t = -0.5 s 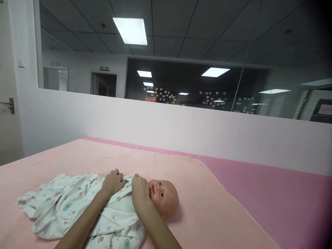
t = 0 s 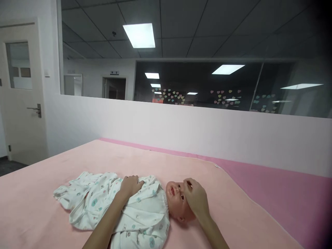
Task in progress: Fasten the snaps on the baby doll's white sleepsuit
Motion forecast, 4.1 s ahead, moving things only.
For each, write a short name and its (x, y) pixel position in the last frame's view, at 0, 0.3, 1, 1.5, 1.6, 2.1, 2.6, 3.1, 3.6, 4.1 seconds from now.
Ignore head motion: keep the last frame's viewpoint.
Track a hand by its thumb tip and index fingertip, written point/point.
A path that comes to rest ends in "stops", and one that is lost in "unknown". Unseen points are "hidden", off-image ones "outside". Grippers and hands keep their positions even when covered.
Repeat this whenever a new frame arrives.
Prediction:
left hand: (143, 179)/(138, 182) (143, 179)/(138, 184) (143, 179)/(138, 182) (143, 179)/(138, 183) (143, 179)/(138, 183) (143, 179)/(138, 183) (143, 179)/(138, 183) (143, 179)/(139, 180) (162, 198)/(163, 193) (154, 180)/(155, 178)
right hand: (186, 181)/(182, 183) (190, 183)/(188, 186) (190, 181)/(186, 180) (190, 182)/(185, 180) (190, 182)/(186, 180) (190, 183)/(186, 181) (190, 182)/(187, 183) (191, 182)/(186, 182) (173, 206)/(168, 203) (149, 196)/(146, 189)

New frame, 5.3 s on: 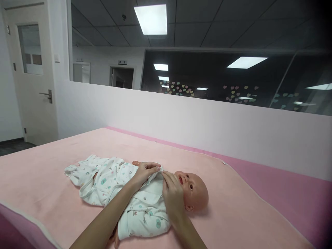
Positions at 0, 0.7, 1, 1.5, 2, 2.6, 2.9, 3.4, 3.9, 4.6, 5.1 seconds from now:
left hand: (161, 168)/(162, 166) (164, 174)/(166, 175) (165, 176)/(168, 177) (167, 182)/(168, 183) (166, 182)/(169, 184) (165, 185)/(168, 185) (164, 184)/(167, 185) (163, 183)/(164, 185) (150, 198)/(159, 180) (150, 183)/(154, 183) (151, 178)/(154, 179)
right hand: (166, 177)/(160, 173) (199, 207)/(196, 208) (177, 199)/(176, 195) (169, 192)/(163, 191) (168, 190)/(164, 190) (166, 189)/(163, 186) (167, 188)/(165, 189) (166, 190)/(163, 186) (168, 191)/(165, 192) (150, 184)/(148, 182) (154, 182)/(149, 179)

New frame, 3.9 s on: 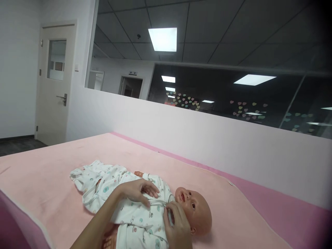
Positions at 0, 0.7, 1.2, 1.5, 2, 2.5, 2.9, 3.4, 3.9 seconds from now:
left hand: (150, 213)/(161, 195) (151, 197)/(155, 197) (153, 192)/(155, 193) (151, 198)/(153, 198) (151, 192)/(153, 192) (150, 196)/(153, 193) (151, 192)/(154, 191) (150, 200)/(155, 194) (149, 201)/(154, 192)
right hand: (169, 209)/(166, 209) (151, 198)/(149, 195) (155, 197)/(151, 192) (153, 200)/(151, 199) (151, 198)/(151, 198) (152, 199)/(150, 198) (151, 198)/(151, 198) (153, 196)/(152, 196) (154, 197)/(152, 197)

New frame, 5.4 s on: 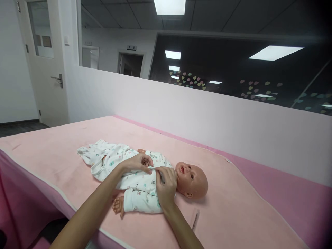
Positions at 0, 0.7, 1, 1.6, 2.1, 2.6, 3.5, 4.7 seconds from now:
left hand: (153, 174)/(153, 168) (152, 174)/(154, 168) (152, 174)/(155, 169) (151, 173)/(154, 171) (152, 176)/(153, 171) (152, 174)/(151, 166) (138, 169)/(143, 165) (137, 170)/(140, 169)
right hand: (159, 171)/(155, 171) (159, 170)/(155, 171) (159, 170)/(155, 171) (158, 170)/(155, 171) (158, 170)/(155, 170) (158, 170)/(155, 171) (157, 171)/(154, 169) (143, 167)/(139, 167)

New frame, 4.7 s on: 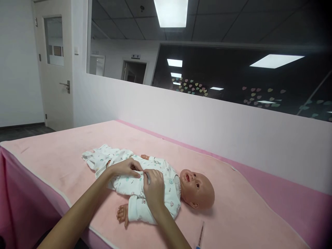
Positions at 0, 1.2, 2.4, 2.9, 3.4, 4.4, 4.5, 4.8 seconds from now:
glass thermometer with blue cap: (200, 239) (200, 239) hidden hidden hidden (175, 131) (174, 131) (169, 128)
left hand: (141, 177)/(144, 175) (140, 176)/(141, 175) (144, 164)/(143, 169) (143, 162)/(142, 168) stops

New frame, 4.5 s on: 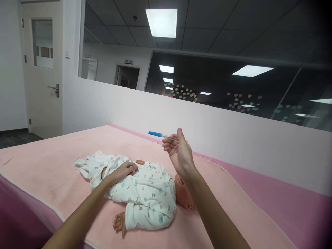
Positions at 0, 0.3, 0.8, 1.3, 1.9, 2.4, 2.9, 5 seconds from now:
glass thermometer with blue cap: (168, 137) (164, 135) (161, 134) (204, 102) (154, 166) hidden hidden (203, 234)
left hand: (137, 168)/(137, 172) (137, 168)/(137, 172) (137, 168)/(137, 172) (137, 167)/(138, 171) (138, 167)/(138, 171) (138, 167)/(138, 172) (159, 169)/(158, 172) unknown
right hand: (179, 128)/(172, 136) (175, 128)/(168, 135) (174, 127)/(165, 133) (200, 96)/(193, 113) (159, 151)/(159, 167) unknown

